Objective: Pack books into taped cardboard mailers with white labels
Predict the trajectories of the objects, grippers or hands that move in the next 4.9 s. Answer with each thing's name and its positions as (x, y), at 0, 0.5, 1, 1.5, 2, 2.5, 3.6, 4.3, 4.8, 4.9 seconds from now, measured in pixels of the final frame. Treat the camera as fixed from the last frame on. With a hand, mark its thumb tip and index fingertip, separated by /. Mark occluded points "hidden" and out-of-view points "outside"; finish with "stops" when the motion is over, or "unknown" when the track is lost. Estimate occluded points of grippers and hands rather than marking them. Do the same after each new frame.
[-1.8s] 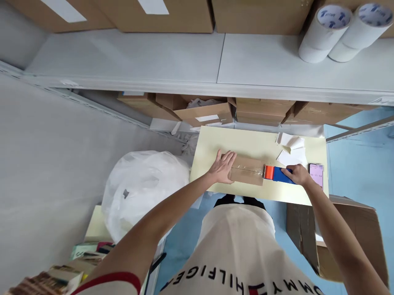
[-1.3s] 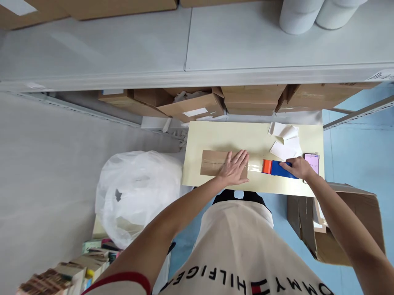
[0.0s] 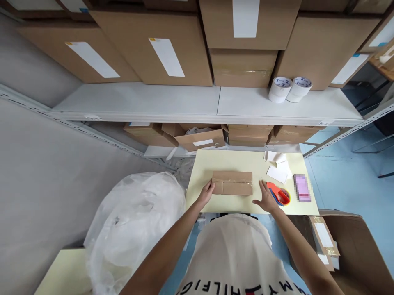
orange and blue tape dispenser: (278, 194) (278, 194) (277, 195) (271, 189) (266, 198) (256, 210) (245, 209) (253, 179) (253, 182) (254, 185)
left hand: (217, 182)/(218, 178) (217, 186)/(215, 177) (229, 193)/(230, 172) (236, 200)/(238, 172) (269, 178)/(265, 181) (250, 180)/(247, 182) (239, 192)/(245, 187) (245, 172)/(244, 165) (247, 175)/(249, 167) (248, 174)/(249, 167)
right hand: (255, 200)/(257, 183) (245, 181)/(245, 181) (275, 203)/(280, 195) (274, 192)/(273, 191) (279, 194)/(272, 202) (264, 205)/(258, 217) (253, 204)/(247, 216) (258, 175)/(257, 173) (256, 185)/(255, 172) (257, 190)/(256, 176)

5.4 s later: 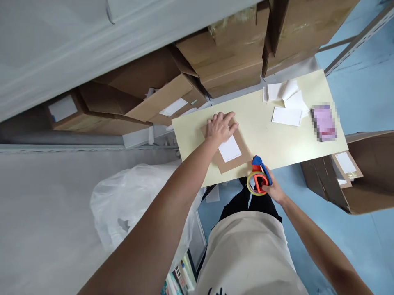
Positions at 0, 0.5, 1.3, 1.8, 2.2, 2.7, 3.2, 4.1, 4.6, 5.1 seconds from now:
small brown cardboard mailer box: (227, 147) (216, 143) (216, 146) (216, 136) (215, 137) (212, 139) (209, 138) (203, 139) stops
orange and blue tape dispenser: (259, 176) (248, 130) (251, 167) (241, 123) (253, 153) (248, 153) (244, 130) (256, 149) (251, 132) (220, 39)
left hand: (235, 124)/(233, 114) (235, 141)/(230, 117) (230, 135)/(217, 115) (232, 128)/(223, 107) (231, 127)/(223, 109) (217, 125)/(202, 112) (233, 128)/(221, 111) (209, 136)/(202, 123) (255, 161)/(244, 142) (208, 51)/(200, 69)
right hand: (261, 186)/(261, 165) (254, 135)/(247, 121) (254, 176)/(254, 155) (242, 127)/(237, 113) (258, 158)/(251, 142) (250, 156)/(249, 141) (249, 134)/(242, 123) (265, 158)/(260, 133) (261, 166)/(249, 167) (266, 93)/(276, 26)

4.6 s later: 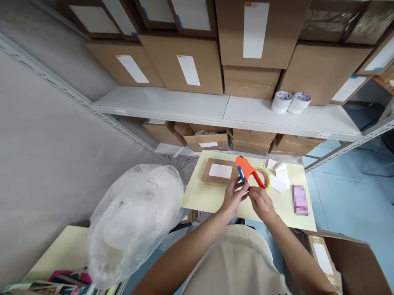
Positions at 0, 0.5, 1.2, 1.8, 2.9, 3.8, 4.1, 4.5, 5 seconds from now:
small brown cardboard mailer box: (220, 172) (220, 172) (220, 172) (222, 173) (232, 182) stops
orange and blue tape dispenser: (251, 174) (253, 143) (252, 112) (254, 108) stops
white adhesive label: (276, 184) (276, 184) (276, 184) (276, 184) (276, 184) (273, 181) (272, 185) (274, 183) (273, 176)
left hand: (249, 182)/(246, 177) (249, 146)/(244, 146) (249, 115)/(246, 110) (208, 189)/(207, 179) (217, 181)/(215, 176) (266, 185)/(268, 185) (266, 189)/(267, 187) (264, 186)/(265, 184) (268, 172)/(265, 177)
right hand: (249, 195)/(243, 193) (261, 161)/(267, 147) (253, 122)/(260, 112) (237, 194)/(237, 178) (247, 180)/(252, 179) (275, 189)/(275, 181) (275, 192)/(272, 188) (277, 188)/(276, 192) (274, 184)/(274, 181)

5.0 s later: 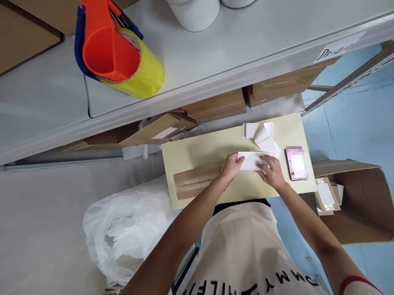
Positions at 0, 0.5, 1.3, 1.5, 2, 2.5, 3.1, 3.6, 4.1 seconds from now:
white adhesive label: (252, 161) (245, 159) (240, 155) (238, 151) (233, 188) (184, 256) outside outside outside
white label sheet: hidden (256, 164) (259, 160) (259, 161) (266, 154) stops
left hand: (246, 155)/(244, 160) (245, 158)/(246, 146) (244, 145)/(244, 148) (239, 140)/(239, 143) (228, 183)/(231, 176) (192, 248)/(200, 235) outside/(154, 283) outside/(166, 274) outside/(180, 263)
right hand: (257, 170)/(256, 164) (254, 163)/(254, 164) (266, 163)/(266, 166) (269, 166)/(269, 163) (247, 176)/(248, 172) (197, 247)/(182, 247) (161, 291)/(150, 289) (167, 285)/(153, 286) (188, 267)/(176, 265)

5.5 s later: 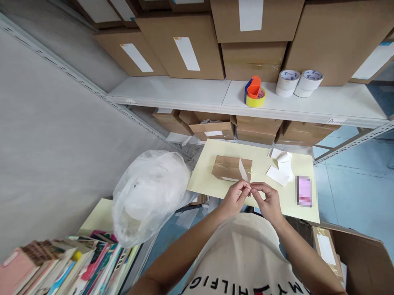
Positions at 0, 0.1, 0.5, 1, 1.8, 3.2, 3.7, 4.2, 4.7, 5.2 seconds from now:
white adhesive label: (243, 170) (241, 169) (225, 169) (224, 162) (211, 165) (232, 169) (232, 170) (232, 172) (230, 169) (234, 169)
left hand: (251, 186)/(248, 194) (247, 186)/(244, 193) (223, 175)/(218, 180) (182, 151)/(180, 154) (204, 187)/(200, 175) (219, 165)/(217, 162) (220, 166)/(218, 162) (220, 169)/(219, 164) (221, 168)/(229, 164) (223, 178)/(230, 167)
right hand: (252, 189)/(247, 190) (247, 190)/(244, 188) (229, 174)/(229, 179) (229, 165)/(233, 170) (207, 166)/(212, 172) (238, 169)/(239, 169) (238, 169)/(238, 169) (237, 169)/(238, 171) (230, 167)/(233, 166) (226, 179)/(231, 169)

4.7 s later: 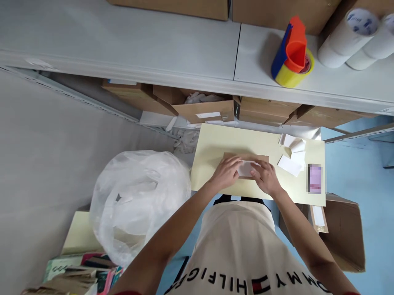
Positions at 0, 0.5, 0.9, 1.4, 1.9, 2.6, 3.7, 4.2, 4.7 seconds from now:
small brown cardboard mailer box: (246, 166) (246, 166) (246, 166) (247, 165) (248, 166) (246, 164) (323, 249) (337, 246) (337, 246)
white adhesive label: (246, 169) (250, 163) (248, 164) (250, 162) (250, 166) (247, 165) (326, 257) (347, 255) (347, 255)
left hand: (236, 170)/(244, 163) (240, 182)/(246, 167) (232, 185)/(238, 169) (228, 178)/(231, 172) (229, 170)/(225, 164) (227, 169)/(226, 166) (377, 284)/(378, 269) (345, 254)/(340, 241) (303, 221)/(299, 203)
right hand: (250, 171)/(249, 165) (243, 183)/(245, 168) (251, 189)/(256, 174) (251, 180)/(256, 168) (252, 186)/(253, 176) (260, 180)/(264, 173) unknown

